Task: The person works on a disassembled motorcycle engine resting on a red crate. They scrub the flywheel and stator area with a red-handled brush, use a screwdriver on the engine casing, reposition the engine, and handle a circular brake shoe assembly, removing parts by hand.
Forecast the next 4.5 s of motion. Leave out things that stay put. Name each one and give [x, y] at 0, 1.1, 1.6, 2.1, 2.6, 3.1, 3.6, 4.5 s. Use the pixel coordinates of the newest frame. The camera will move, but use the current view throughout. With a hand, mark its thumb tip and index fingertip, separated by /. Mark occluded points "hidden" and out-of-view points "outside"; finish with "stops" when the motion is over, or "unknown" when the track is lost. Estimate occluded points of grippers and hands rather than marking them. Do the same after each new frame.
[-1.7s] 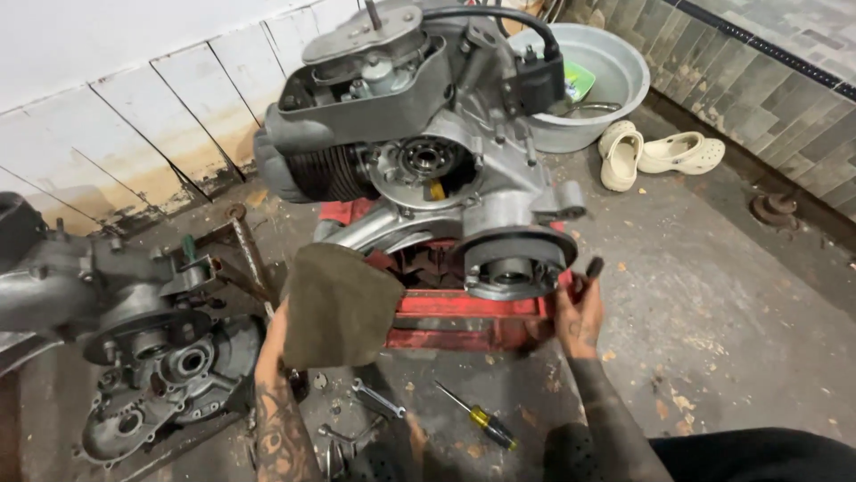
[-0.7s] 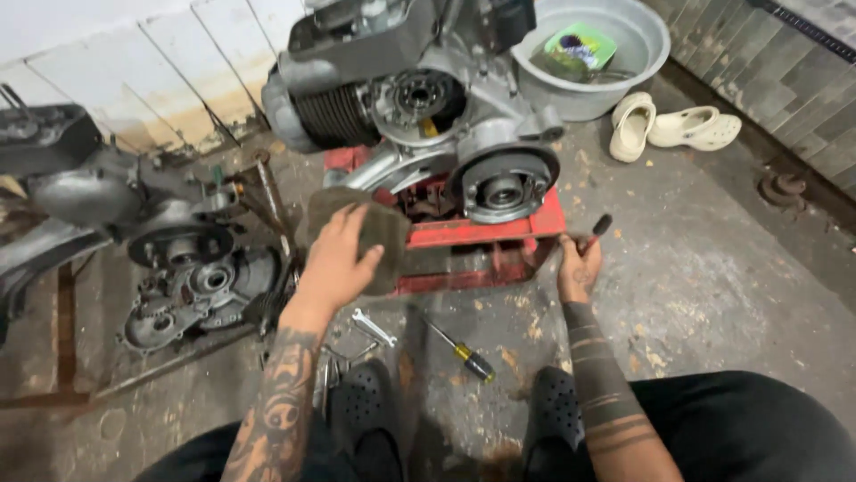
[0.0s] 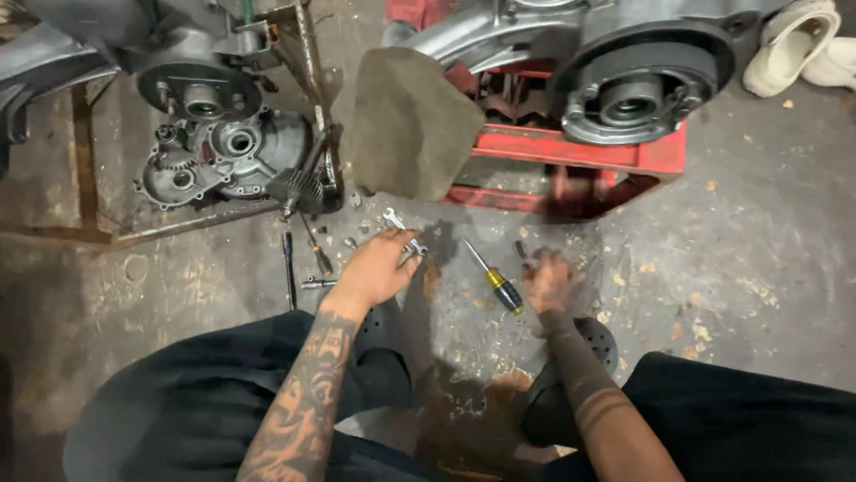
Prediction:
yellow and black screwdriver: [495, 277] [622, 176] [614, 157] [592, 142] [593, 145] [593, 148] [597, 145] [593, 140]
left hand: [418, 260]/[416, 236] [600, 97]/outside [591, 113]/[640, 17] [593, 105]/[639, 5] [593, 107]/outside [582, 92]/outside [583, 95]/outside [595, 100]/[578, 51]
right hand: [520, 272]/[535, 263] [598, 197]/[631, 175] [588, 178]/[618, 153] [555, 147]/[557, 168] [566, 158]/[565, 170] [570, 154]/[569, 165] stops

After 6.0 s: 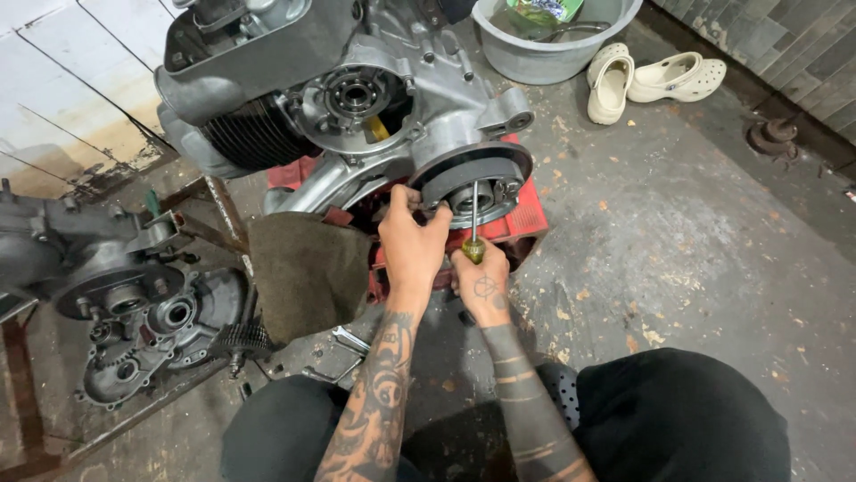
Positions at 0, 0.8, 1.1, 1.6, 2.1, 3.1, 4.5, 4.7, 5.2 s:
right hand: [458, 255]/[457, 260] [463, 250]/[463, 256] [463, 244]/[467, 251] [461, 241]/[468, 252] [463, 247]/[463, 252] [458, 250]/[460, 257] [457, 247]/[457, 254] [445, 246]/[450, 249] [444, 243]/[449, 247]

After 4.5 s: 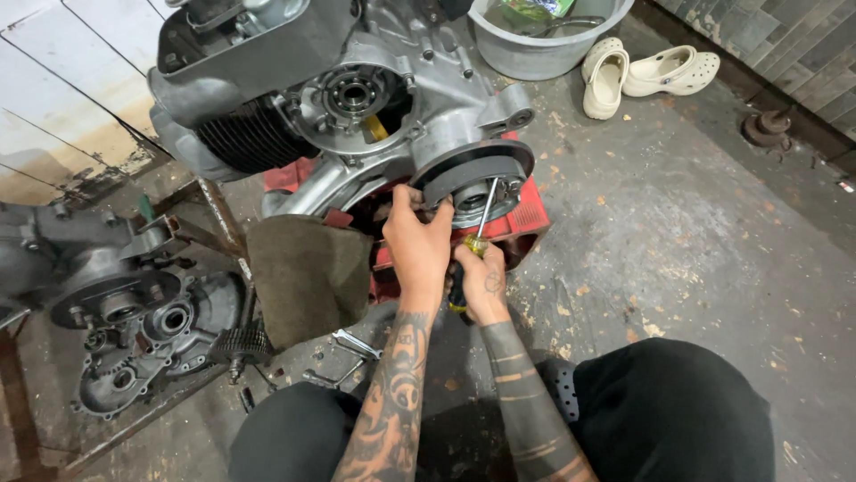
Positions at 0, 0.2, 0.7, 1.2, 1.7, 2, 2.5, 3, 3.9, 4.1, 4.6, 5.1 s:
yellow and black screwdriver: [477, 242] [474, 242] [468, 246] [475, 242] [478, 238] [480, 234] [478, 232] [479, 223] [475, 238] stops

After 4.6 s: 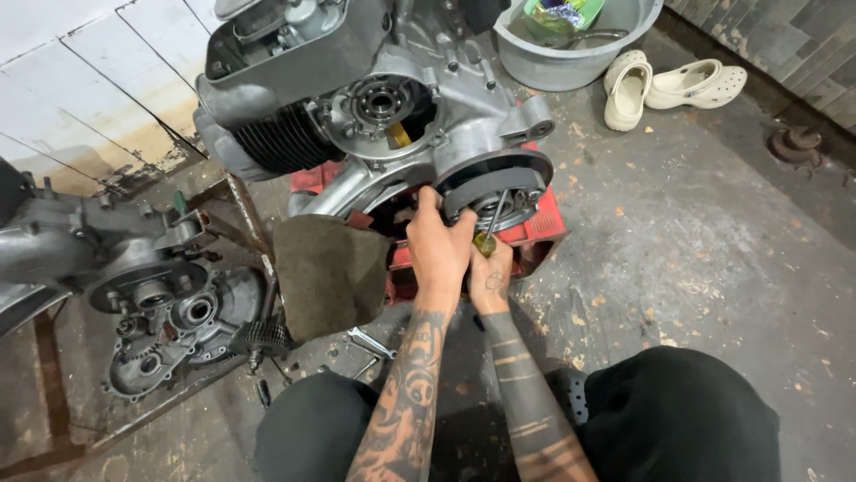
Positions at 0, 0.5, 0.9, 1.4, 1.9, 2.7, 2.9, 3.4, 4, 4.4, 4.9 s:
right hand: [464, 243]/[465, 249] [465, 238]/[468, 246] [465, 240]/[468, 248] [469, 244]/[469, 248] [470, 243]/[470, 246] [479, 242]/[480, 244] [477, 243]/[477, 246] [465, 247]/[462, 248] [463, 233]/[459, 238] [461, 231]/[462, 236] [459, 228]/[453, 235]

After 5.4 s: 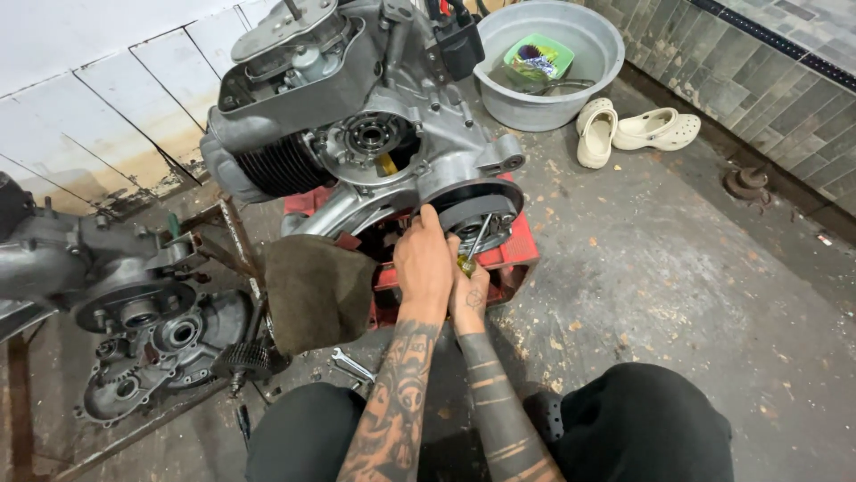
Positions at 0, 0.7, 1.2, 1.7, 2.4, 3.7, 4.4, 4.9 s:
yellow and black screwdriver: [468, 261] [498, 310] [518, 316] [526, 358] stops
curved brake shoe assembly: [473, 214] [464, 212] [461, 207] [471, 212] [468, 215] [458, 219] [450, 219] [450, 228]
left hand: [448, 238]/[430, 221] [438, 237]/[427, 219] [440, 225]/[429, 220] [447, 237]/[437, 226] [468, 245]/[432, 190] [461, 240]/[426, 188] [450, 236]/[425, 223] [452, 251]/[432, 248]
right hand: [446, 254]/[442, 263] [485, 319]/[488, 321] [507, 327]/[513, 326] [522, 355]/[532, 349] [496, 213]/[493, 186] [488, 215]/[482, 194] [481, 215]/[473, 190] [473, 219]/[461, 201]

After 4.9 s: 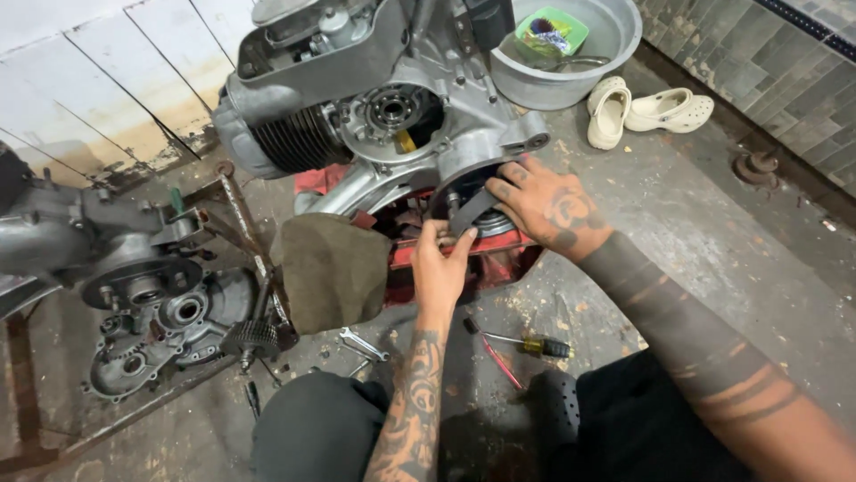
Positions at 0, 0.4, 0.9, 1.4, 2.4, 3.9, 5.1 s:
curved brake shoe assembly: [477, 212] [497, 216] [503, 231] [506, 230] [511, 236] [519, 234] [499, 239]
small metal clip: hidden hidden hidden hidden [534, 187] [570, 200] [531, 268]
left hand: [476, 236]/[455, 231] [479, 242]/[459, 226] [476, 253]/[466, 232] [480, 254]/[470, 231] [490, 259]/[485, 241] [508, 260]/[512, 229] [529, 295]/[526, 253]
right hand: [503, 203]/[491, 185] [526, 212]/[515, 187] [542, 222]/[532, 188] [550, 222]/[539, 192] [535, 190]/[539, 183] [581, 197]/[574, 185] [542, 267]/[532, 244]

